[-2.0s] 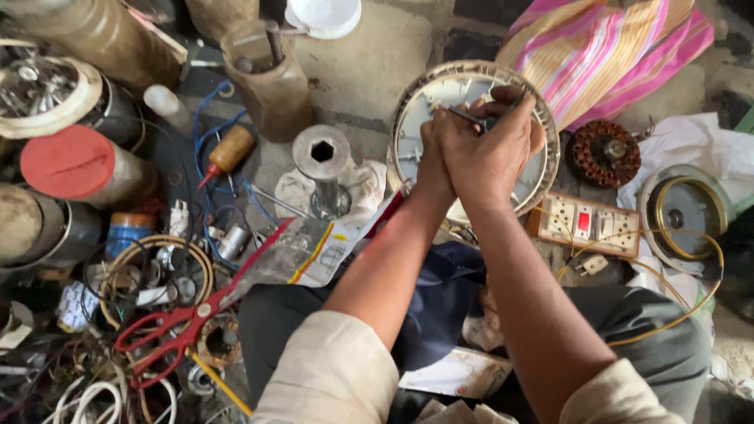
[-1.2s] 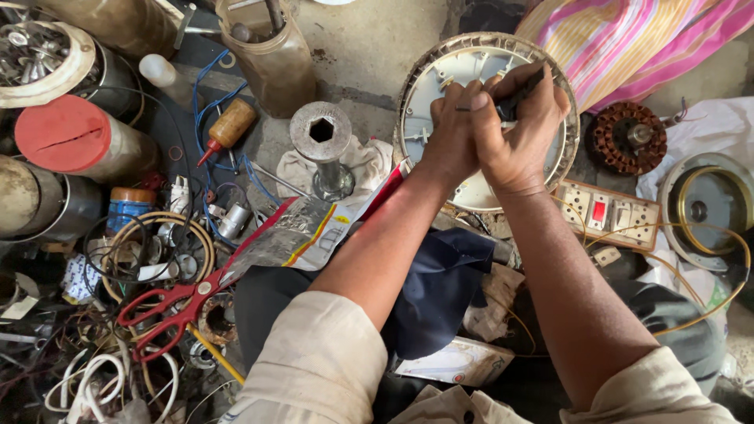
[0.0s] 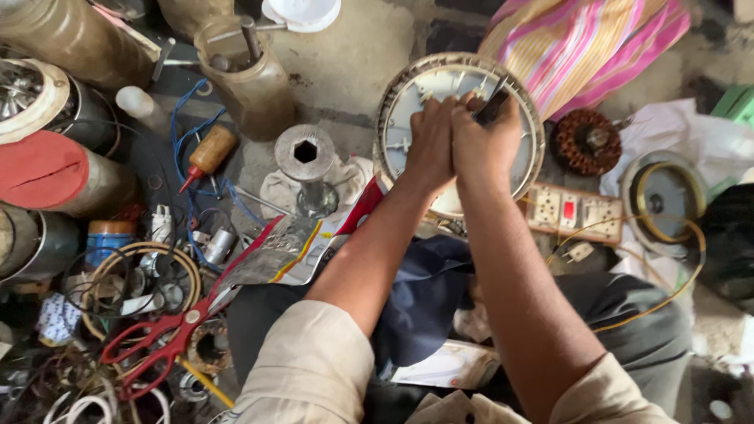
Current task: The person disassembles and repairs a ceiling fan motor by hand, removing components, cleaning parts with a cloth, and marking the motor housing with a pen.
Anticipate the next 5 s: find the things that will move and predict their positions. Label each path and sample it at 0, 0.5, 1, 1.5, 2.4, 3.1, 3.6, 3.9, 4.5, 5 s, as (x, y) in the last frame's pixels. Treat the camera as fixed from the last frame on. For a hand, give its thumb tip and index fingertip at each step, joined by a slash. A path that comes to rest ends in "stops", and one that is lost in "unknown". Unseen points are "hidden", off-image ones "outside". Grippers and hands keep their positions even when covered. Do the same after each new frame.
dark metal bearing puller with T-handles: (489, 110) (485, 103) (485, 104) (486, 105) (472, 105) (468, 102) stops
left hand: (473, 132)/(476, 95) (478, 142)/(471, 95) (475, 148)/(463, 101) (483, 143)/(469, 98) (473, 135)/(463, 91) (477, 133)/(466, 114) (474, 135)/(469, 116) (475, 132)/(471, 105) (478, 129)/(469, 113) (474, 111)/(457, 100)
right hand: (459, 108)/(478, 90) (463, 101)/(499, 76) (464, 103)/(499, 77) (467, 99)/(507, 77) (454, 115)/(473, 67) (446, 102)/(460, 100) (463, 106)/(466, 95) (457, 107)/(460, 89) (452, 93)/(501, 64) (452, 89)/(489, 73)

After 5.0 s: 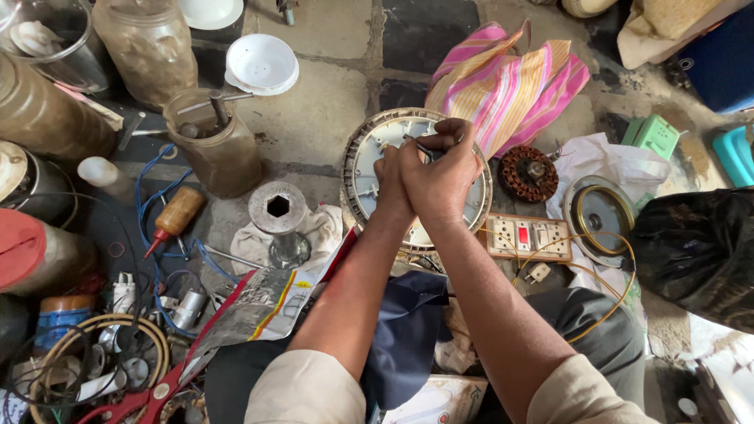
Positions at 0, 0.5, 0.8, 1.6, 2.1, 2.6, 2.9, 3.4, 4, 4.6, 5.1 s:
dark metal bearing puller with T-handles: (429, 148) (441, 152) (434, 163) (442, 150) (436, 159) (443, 165) (445, 160) (446, 155) (470, 176) (498, 167) (510, 157)
left hand: (432, 158)/(416, 149) (442, 170)/(429, 148) (441, 178)/(421, 138) (443, 169)/(428, 134) (439, 171)/(426, 145) (430, 186)/(420, 136) (436, 175)/(423, 129) (438, 181)/(424, 130) (448, 157)/(458, 108) (495, 194)/(510, 127) (504, 189)/(491, 129)
right hand: (412, 143)/(442, 127) (416, 142)/(430, 148) (459, 161)/(499, 130) (467, 139)/(448, 140) (449, 135)/(442, 144) (456, 133)/(455, 141) (455, 131)/(451, 140) (456, 127)/(451, 137) (527, 180)/(506, 165) (520, 177)/(509, 169) (535, 167)/(509, 157)

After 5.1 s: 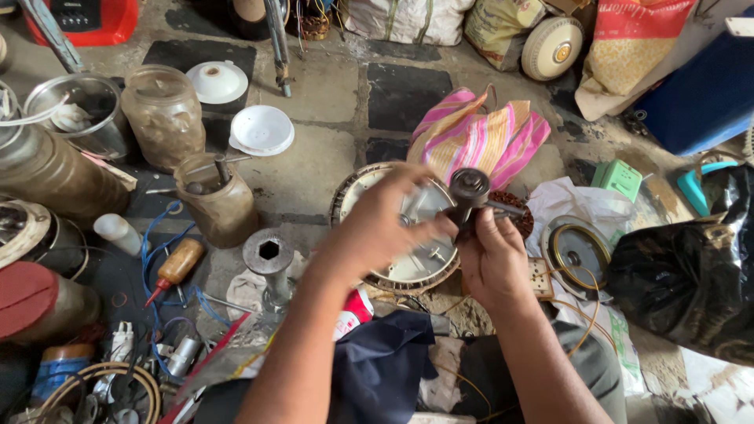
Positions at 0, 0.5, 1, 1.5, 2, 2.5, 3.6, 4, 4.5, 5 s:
dark metal bearing puller with T-handles: (467, 200) (472, 222) (456, 225) (441, 218) (475, 223) (459, 234) (428, 227) (383, 185) (363, 172) (378, 197)
left hand: (454, 228)/(440, 177) (406, 204)/(388, 166) (462, 246)/(460, 234) (449, 239)/(435, 225) (459, 258)/(439, 219) (448, 254)/(442, 237) (434, 235)/(424, 226) (403, 210)/(390, 194) (370, 206)/(382, 177) (408, 216)/(404, 208)
right hand: (489, 209)/(466, 201) (505, 219)/(483, 221) (496, 240)/(479, 234) (461, 239)/(506, 185) (486, 226)/(492, 205) (460, 237)/(468, 207) (463, 242)/(477, 195) (451, 343)/(448, 327) (432, 325)/(429, 306) (489, 313)/(506, 272)

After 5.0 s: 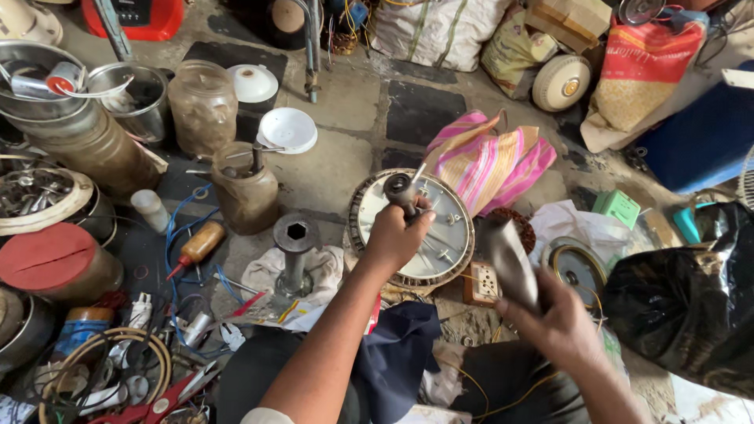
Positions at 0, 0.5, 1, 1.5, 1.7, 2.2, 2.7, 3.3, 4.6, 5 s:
dark metal bearing puller with T-handles: (404, 198) (432, 220) (441, 219) (452, 217) (452, 219) (401, 220) (422, 227) (422, 232) (453, 241) (456, 239)
thick steel pipe: (515, 269) (468, 218) (520, 212) (498, 245) (554, 242) (504, 281) (454, 403) stops
left hand: (430, 217)/(426, 211) (443, 235)/(435, 222) (444, 231)/(435, 219) (446, 231)/(440, 216) (449, 231)/(441, 217) (436, 219)/(433, 220) (463, 233)/(462, 225) (465, 243)/(462, 241) (427, 241)/(425, 216) (422, 225)/(426, 183)
right hand: (500, 307)/(516, 274) (469, 253)/(495, 201) (496, 240)/(529, 201) (495, 278)/(518, 244) (519, 261)/(550, 238) (494, 316)/(521, 282) (468, 285)/(481, 261) (465, 270)/(469, 252) (455, 260)/(470, 229) (457, 257)/(474, 235)

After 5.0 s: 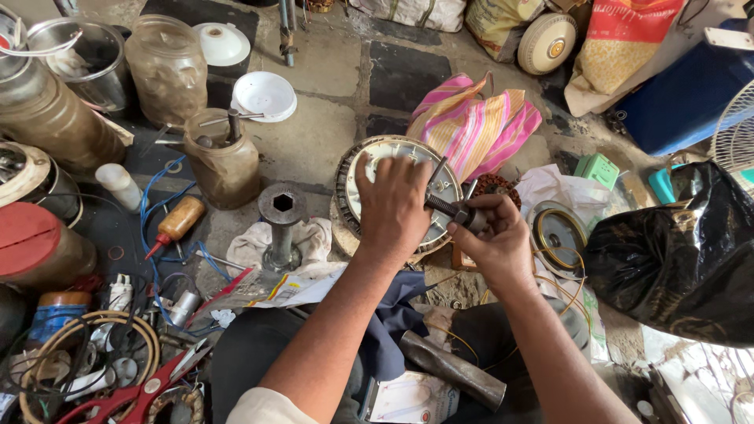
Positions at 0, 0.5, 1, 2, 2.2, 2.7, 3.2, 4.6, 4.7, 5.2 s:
dark metal bearing puller with T-handles: (450, 210) (468, 196) (459, 207) (396, 186) (402, 189) (442, 170) (428, 185) (434, 194) stops
thick steel pipe: (452, 370) (452, 370) (452, 370) (447, 336) (486, 264) (499, 187) (491, 197) (534, 150) (481, 192) (494, 183)
left hand: (415, 196)/(420, 152) (433, 179)/(432, 167) (416, 156)/(433, 172) (364, 159)/(390, 160) (373, 164)/(397, 163) (438, 192)/(441, 200) (424, 199)/(412, 186) (444, 202)/(430, 189) (445, 205)/(431, 190) (449, 215)/(431, 194)
right hand: (451, 228)/(469, 205) (473, 215)/(493, 195) (461, 227)/(482, 208) (441, 361)/(451, 328) (453, 273)/(464, 254) (468, 172)/(478, 157) (467, 178)/(472, 181) (504, 177)/(538, 144) (492, 215)/(488, 173) (486, 201)/(494, 166)

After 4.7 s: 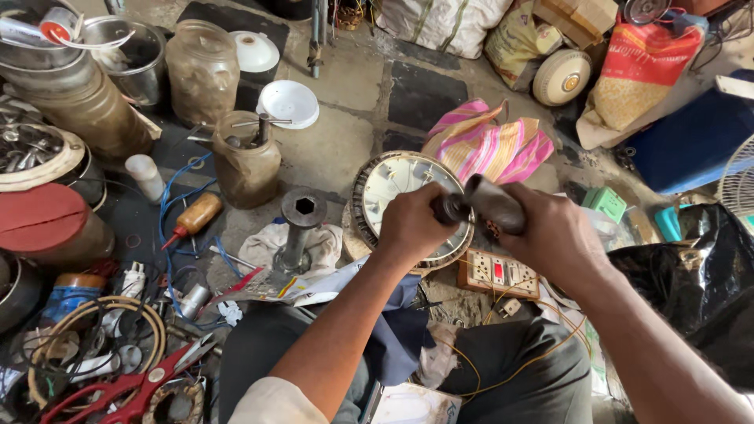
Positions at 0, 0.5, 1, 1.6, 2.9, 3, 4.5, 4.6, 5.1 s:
dark metal bearing puller with T-handles: (449, 208) (452, 208) (452, 207) (454, 206) (410, 181) (409, 178) (383, 145) (392, 121) (285, 124)
thick steel pipe: (500, 207) (514, 199) (561, 159) (562, 139) (541, 215) (471, 355) hidden hidden hidden
red, white and silver plastic packet: (309, 286) (309, 286) (309, 286) (309, 286) (309, 286) (309, 286) (309, 286) (270, 274) (212, 340)
left hand: (459, 220)/(446, 204) (463, 230)/(446, 209) (456, 222)/(445, 206) (463, 224)/(451, 195) (437, 187)/(425, 176) (432, 178)/(420, 169) (413, 166)/(425, 131) (425, 150)/(436, 160) (305, 113)/(315, 121)
right hand: (504, 233)/(504, 193) (499, 219)/(509, 187) (522, 181)/(550, 154) (531, 166)/(559, 143) (524, 251)/(530, 237) (476, 366)/(481, 336) (365, 308)/(362, 296) (308, 307)/(299, 289) (197, 310)/(192, 289)

